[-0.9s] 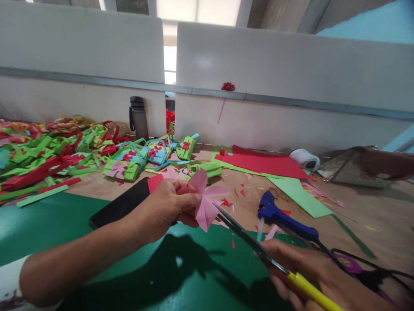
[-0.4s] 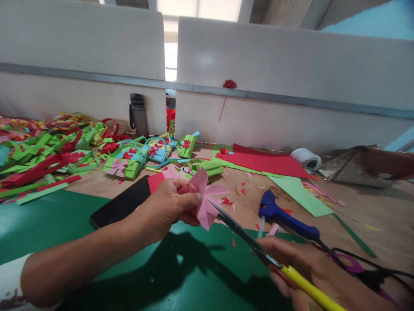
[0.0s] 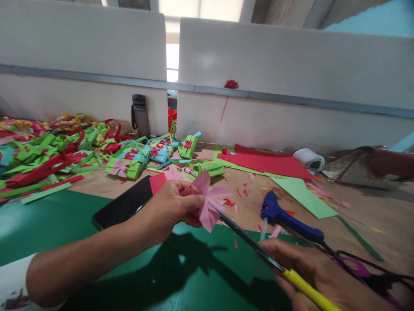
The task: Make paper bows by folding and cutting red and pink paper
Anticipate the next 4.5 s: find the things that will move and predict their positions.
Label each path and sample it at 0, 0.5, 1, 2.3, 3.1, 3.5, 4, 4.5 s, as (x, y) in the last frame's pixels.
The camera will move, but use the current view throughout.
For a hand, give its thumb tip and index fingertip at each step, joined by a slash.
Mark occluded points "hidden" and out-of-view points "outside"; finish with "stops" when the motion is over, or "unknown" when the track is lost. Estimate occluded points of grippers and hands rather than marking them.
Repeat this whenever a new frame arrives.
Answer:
pink paper bow cutout: (208, 200) (209, 200) (209, 200) (211, 199) (217, 252) (216, 259) (203, 241) (193, 220)
scissors with yellow and red handles: (275, 264) (276, 267) (275, 267) hidden (262, 249) (261, 245) (279, 230) (283, 270)
left hand: (211, 201)/(205, 205) (211, 202)/(205, 207) (211, 203)/(206, 206) (216, 202)/(211, 208) (229, 247)/(218, 250) (228, 254)/(220, 261) (204, 232)/(208, 243) (200, 210)/(196, 215)
right hand: (268, 301)/(246, 268) (270, 301)/(244, 260) outside/(244, 264) unknown

